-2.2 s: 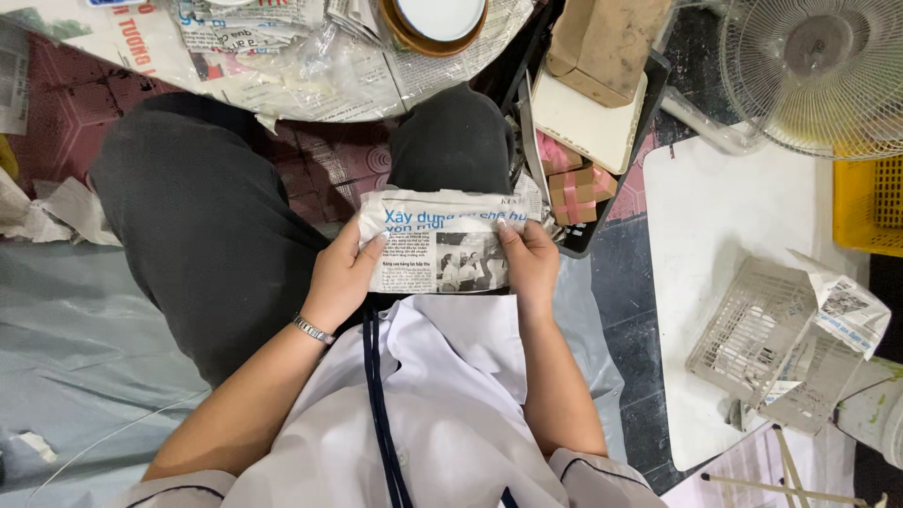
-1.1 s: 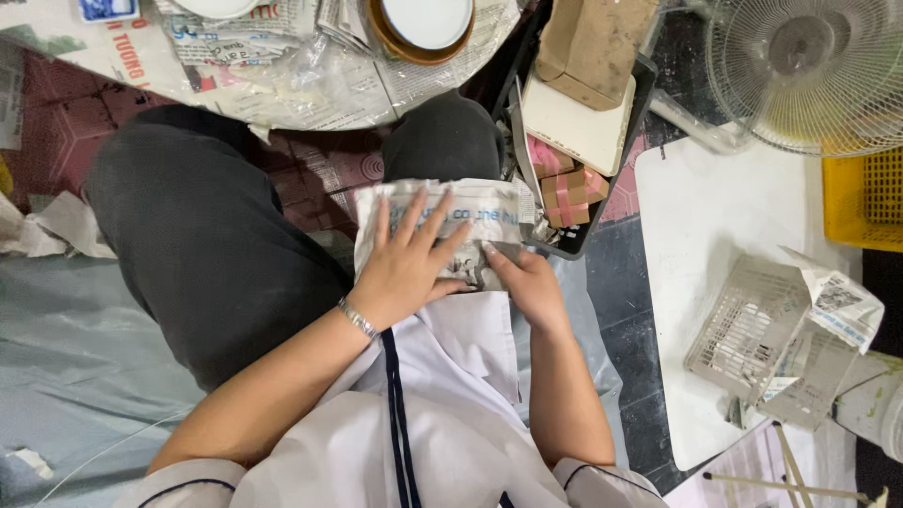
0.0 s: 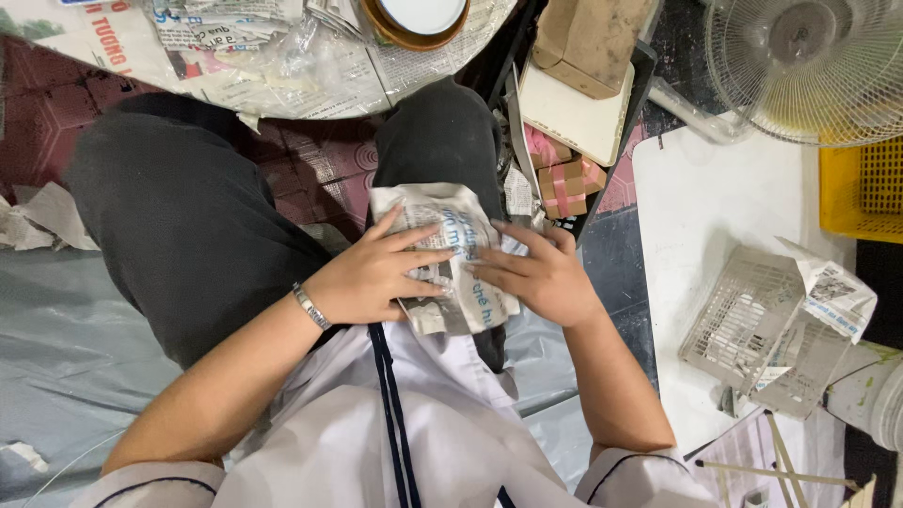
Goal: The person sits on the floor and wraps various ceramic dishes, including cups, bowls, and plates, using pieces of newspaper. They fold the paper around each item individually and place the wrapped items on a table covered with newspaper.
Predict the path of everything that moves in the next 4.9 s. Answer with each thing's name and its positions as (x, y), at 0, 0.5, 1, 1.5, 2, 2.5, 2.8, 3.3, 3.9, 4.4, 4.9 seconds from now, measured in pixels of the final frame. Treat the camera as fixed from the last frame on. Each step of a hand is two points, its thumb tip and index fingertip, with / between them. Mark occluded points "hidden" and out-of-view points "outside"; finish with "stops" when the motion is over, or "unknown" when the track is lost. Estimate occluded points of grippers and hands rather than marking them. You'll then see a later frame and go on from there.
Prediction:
newspaper sheet with blue headline: (444, 257) (434, 246) (437, 245) (457, 251) (437, 271) (393, 219) (343, 147) outside outside outside outside
left hand: (408, 312)/(436, 297) (395, 242)/(391, 260) (404, 236)/(375, 207) (444, 258)/(443, 245) (411, 261)/(427, 249) (384, 227)/(383, 208) (330, 163)/(324, 145) outside (335, 61)/(327, 29) (325, 77)/(320, 61) (300, 81)/(307, 62)
right hand: (498, 278)/(478, 267) (484, 240)/(488, 235) (476, 242)/(495, 245) (503, 226)/(518, 198) (446, 270)/(444, 254) (436, 226)/(432, 186) (374, 155)/(373, 120) outside outside (326, 31)/outside (326, 36)/outside

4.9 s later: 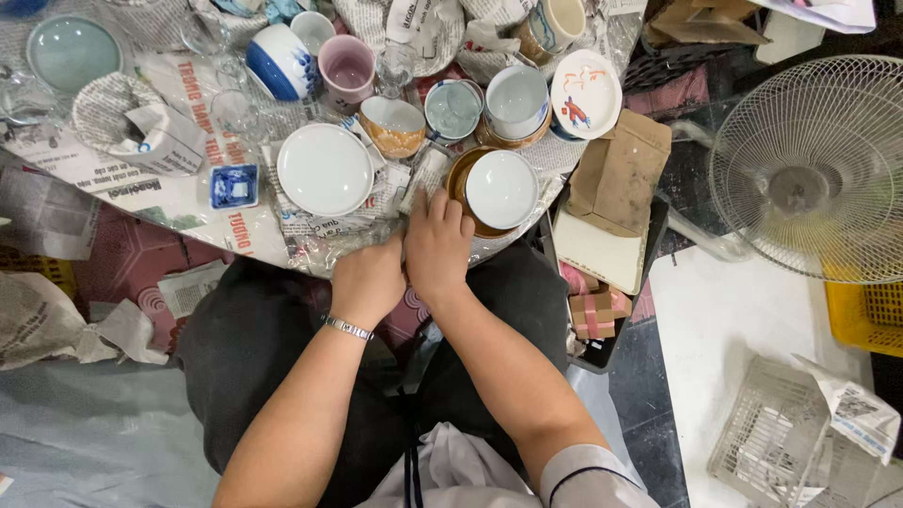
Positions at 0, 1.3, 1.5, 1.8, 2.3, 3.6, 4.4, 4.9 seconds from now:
newspaper sheet with red SAIGON masthead: (487, 49) (487, 49) (487, 49) (481, 61) (490, 48) (372, 244) (358, 232) (359, 200)
left hand: (393, 260)/(398, 242) (425, 264)/(424, 222) (439, 262)/(431, 218) (436, 250)/(435, 210) (425, 251)/(428, 217) (353, 269)/(359, 208) (364, 250)/(390, 222) (354, 254)/(373, 239)
right hand: (418, 226)/(424, 189) (458, 189)/(475, 157) (478, 44)/outside (464, 88)/(522, 32) (501, 31)/(515, 25) (375, 252)/(393, 232) (360, 286)/(359, 207) (428, 208)/(425, 196)

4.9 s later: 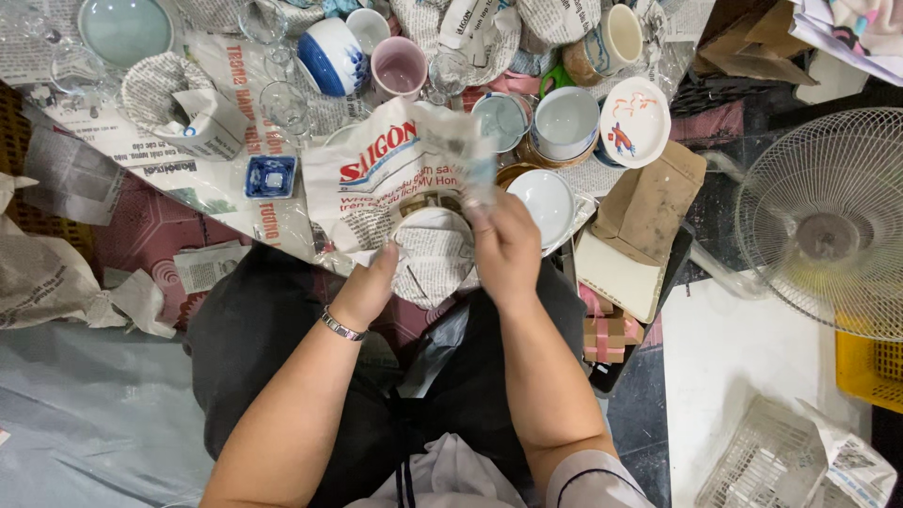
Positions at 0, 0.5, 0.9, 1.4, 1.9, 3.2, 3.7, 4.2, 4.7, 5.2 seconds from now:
newspaper sheet with red SAIGON masthead: (402, 190) (411, 196) (399, 196) (380, 182) (445, 240) (456, 364) (437, 367) (447, 354) (504, 354) (532, 405)
white ceramic saucer: (430, 226) (428, 234) (416, 240) (448, 231) (554, 185) outside (170, 4) (116, 12) (116, 12) hidden
left hand: (388, 244)/(406, 230) (374, 239)/(403, 239) (357, 230)/(385, 216) (369, 228)/(393, 215) (421, 264)/(433, 252) (468, 327)/(462, 328) (474, 314)/(495, 296) (472, 325)/(449, 327) (475, 320)/(481, 312) (490, 413)/(469, 369)
right hand: (474, 209)/(473, 196) (478, 221)/(495, 207) (440, 237)/(448, 227) (491, 202)/(490, 199) (566, 191)/(576, 157) outside outside outside (478, 459)/(498, 381) outside/(556, 440)

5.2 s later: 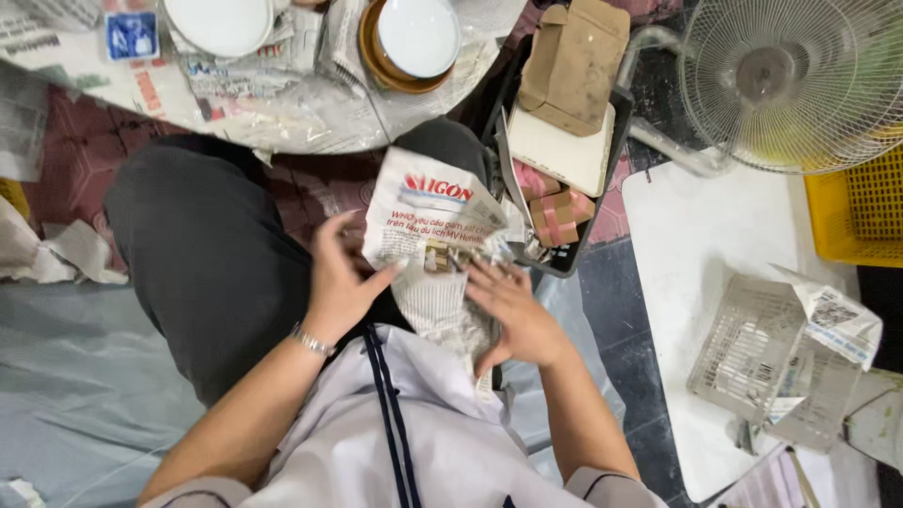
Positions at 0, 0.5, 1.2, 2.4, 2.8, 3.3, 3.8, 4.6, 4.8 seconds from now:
newspaper sheet with red SAIGON masthead: (437, 251) (435, 281) (441, 258) (453, 236) (454, 238) (445, 282) (446, 284) (427, 263) (415, 239)
left hand: (390, 262)/(363, 221) (393, 336)/(408, 274) (374, 256)/(356, 269) (463, 301)/(463, 231) (455, 345)/(476, 270) (397, 331)/(456, 322) (419, 323)/(444, 310) (397, 263)/(401, 267) (378, 249)/(381, 240)
right hand: (479, 382)/(464, 279) (481, 336)/(462, 304) (508, 258)/(500, 257) (509, 230)/(502, 224) (512, 266)/(500, 256) (521, 316)/(535, 279) (484, 313)/(477, 294) (467, 259)/(498, 245) (437, 305)/(462, 270)

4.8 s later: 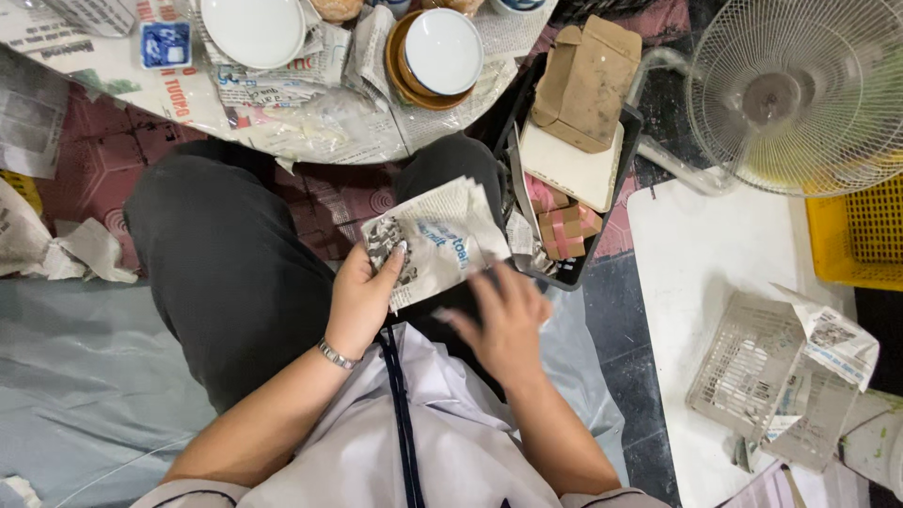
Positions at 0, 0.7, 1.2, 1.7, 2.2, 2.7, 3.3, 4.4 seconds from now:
newspaper sheet with red SAIGON masthead: (435, 244) (442, 282) (424, 253) (333, 88) outside outside outside outside
left hand: (400, 252)/(402, 244) (410, 289)/(416, 288) (411, 277)/(414, 252) (332, 138)/(330, 120) (382, 137)/(371, 88) (364, 134)/(362, 93) (350, 146)/(357, 93) (349, 102)/(348, 86)
right hand: (453, 308)/(479, 274) (460, 291)/(453, 285) (459, 276)/(444, 260) (397, 156)/(401, 147) (392, 106)/(397, 92) (362, 112)/(357, 93) (373, 126)/(382, 105) outside

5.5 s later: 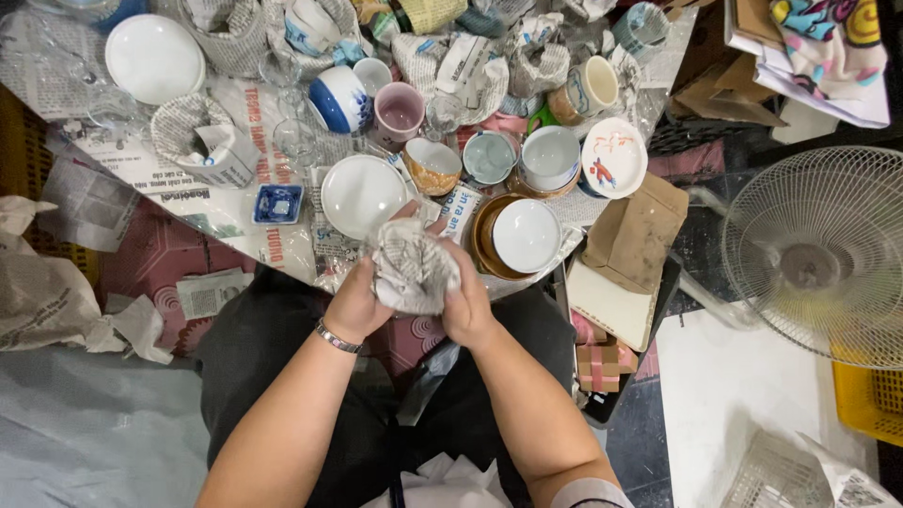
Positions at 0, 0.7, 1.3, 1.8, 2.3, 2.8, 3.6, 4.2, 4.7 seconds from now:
round newspaper-wrapped bundle: (413, 267) (435, 265) (430, 254) (423, 266) (416, 263) (415, 249) (422, 274) (421, 262) (421, 260)
left hand: (361, 255)/(415, 211) (390, 257)/(406, 234) (369, 255)/(369, 220) (369, 260)/(398, 248) (350, 239)/(360, 272) (356, 236)/(373, 254) (371, 260)/(369, 285) (358, 256)/(371, 274) (362, 258)/(367, 284)
right hand: (447, 285)/(437, 238) (485, 233)/(477, 221) (470, 299)/(483, 282) (447, 266)/(450, 255) (446, 266)/(447, 239) (436, 273)/(451, 259) (438, 275)/(439, 267) (447, 259)/(449, 238) (450, 254)/(448, 241)

